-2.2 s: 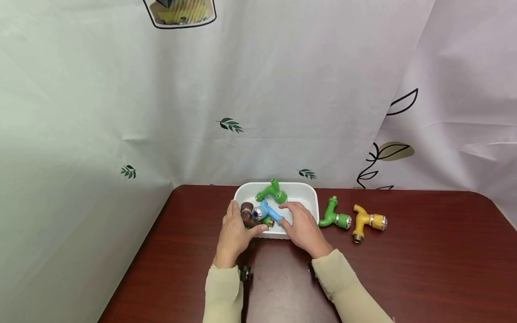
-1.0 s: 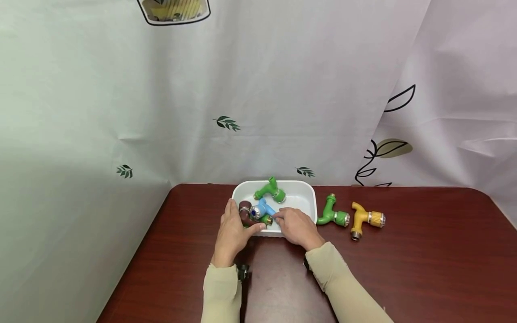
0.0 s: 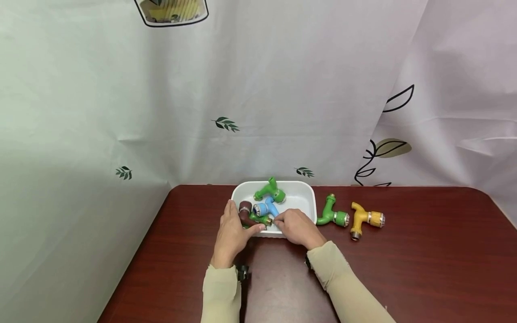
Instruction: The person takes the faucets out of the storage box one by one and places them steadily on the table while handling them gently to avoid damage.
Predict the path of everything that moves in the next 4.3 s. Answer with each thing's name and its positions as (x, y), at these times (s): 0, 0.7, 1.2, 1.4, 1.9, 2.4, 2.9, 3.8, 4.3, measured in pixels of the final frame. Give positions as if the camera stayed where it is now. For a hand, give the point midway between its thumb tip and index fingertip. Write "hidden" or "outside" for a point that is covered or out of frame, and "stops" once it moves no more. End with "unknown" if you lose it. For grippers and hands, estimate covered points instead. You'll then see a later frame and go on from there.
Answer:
blue faucet: (270, 207) (270, 208) (268, 207) (269, 205) (267, 206) (269, 201) (273, 199) (294, 195) (312, 195)
right hand: (271, 225) (274, 225) (275, 222) (275, 220) (274, 216) (277, 214) (282, 212) (303, 213) (323, 214)

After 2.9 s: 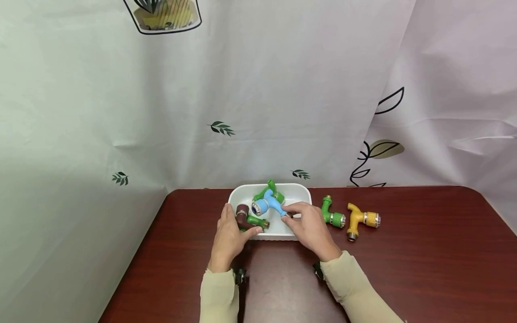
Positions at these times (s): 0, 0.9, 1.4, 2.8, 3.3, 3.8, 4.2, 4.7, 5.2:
blue faucet: (270, 202) (289, 198) (308, 197) (353, 200) (365, 205) (375, 211) (382, 215) (388, 221) (389, 228)
right hand: (279, 215) (300, 215) (319, 215) (364, 222) (378, 229) (389, 235) (395, 239) (400, 243) (402, 249)

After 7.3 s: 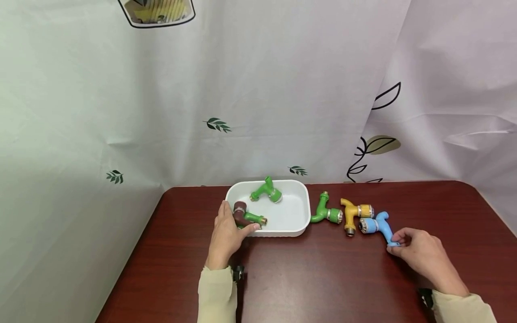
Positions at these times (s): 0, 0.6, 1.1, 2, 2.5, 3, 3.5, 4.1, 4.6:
right hand: (392, 248) (390, 242) (391, 232) (368, 223) (344, 218) (319, 216) (301, 215) (285, 214) (275, 215)

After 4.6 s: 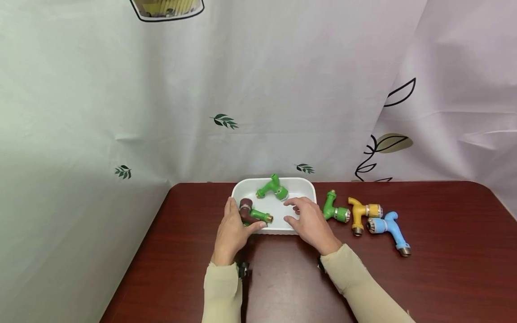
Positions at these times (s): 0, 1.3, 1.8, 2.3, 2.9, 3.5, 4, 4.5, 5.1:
green faucet: (258, 214) (258, 214) (258, 214) (258, 214) (259, 216) (263, 213) (265, 212) (267, 207) (272, 200)
brown faucet: (246, 212) (246, 212) (246, 212) (246, 212) (248, 212) (254, 211) (257, 210) (261, 205) (264, 205)
right hand: (281, 213) (264, 220) (264, 223) (263, 224) (263, 226) (267, 224) (272, 220) (273, 215) (276, 211)

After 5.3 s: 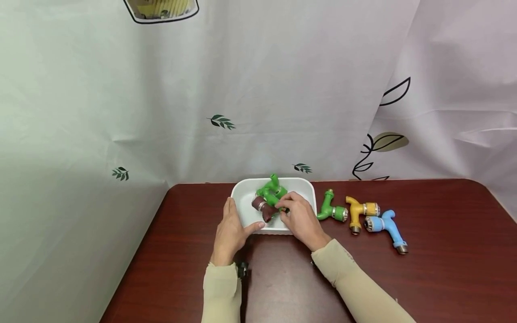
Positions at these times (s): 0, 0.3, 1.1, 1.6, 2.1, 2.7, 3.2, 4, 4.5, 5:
green faucet: (271, 197) (273, 198) (275, 196) (277, 194) (288, 192) (301, 198) (315, 206) (332, 223) (332, 230) (330, 236)
brown faucet: (265, 209) (279, 220) stops
right hand: (275, 212) (278, 210) (280, 207) (284, 208) (294, 211) (308, 222) (323, 233) (344, 249) (344, 254) (341, 257)

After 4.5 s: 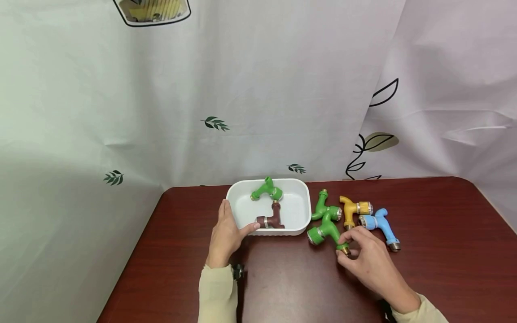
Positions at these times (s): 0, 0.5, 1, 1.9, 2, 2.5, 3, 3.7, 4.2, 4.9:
right hand: (338, 252) (335, 256) (333, 254) (330, 255) (331, 256) (330, 261) (328, 263) (328, 258) (329, 247) (317, 237)

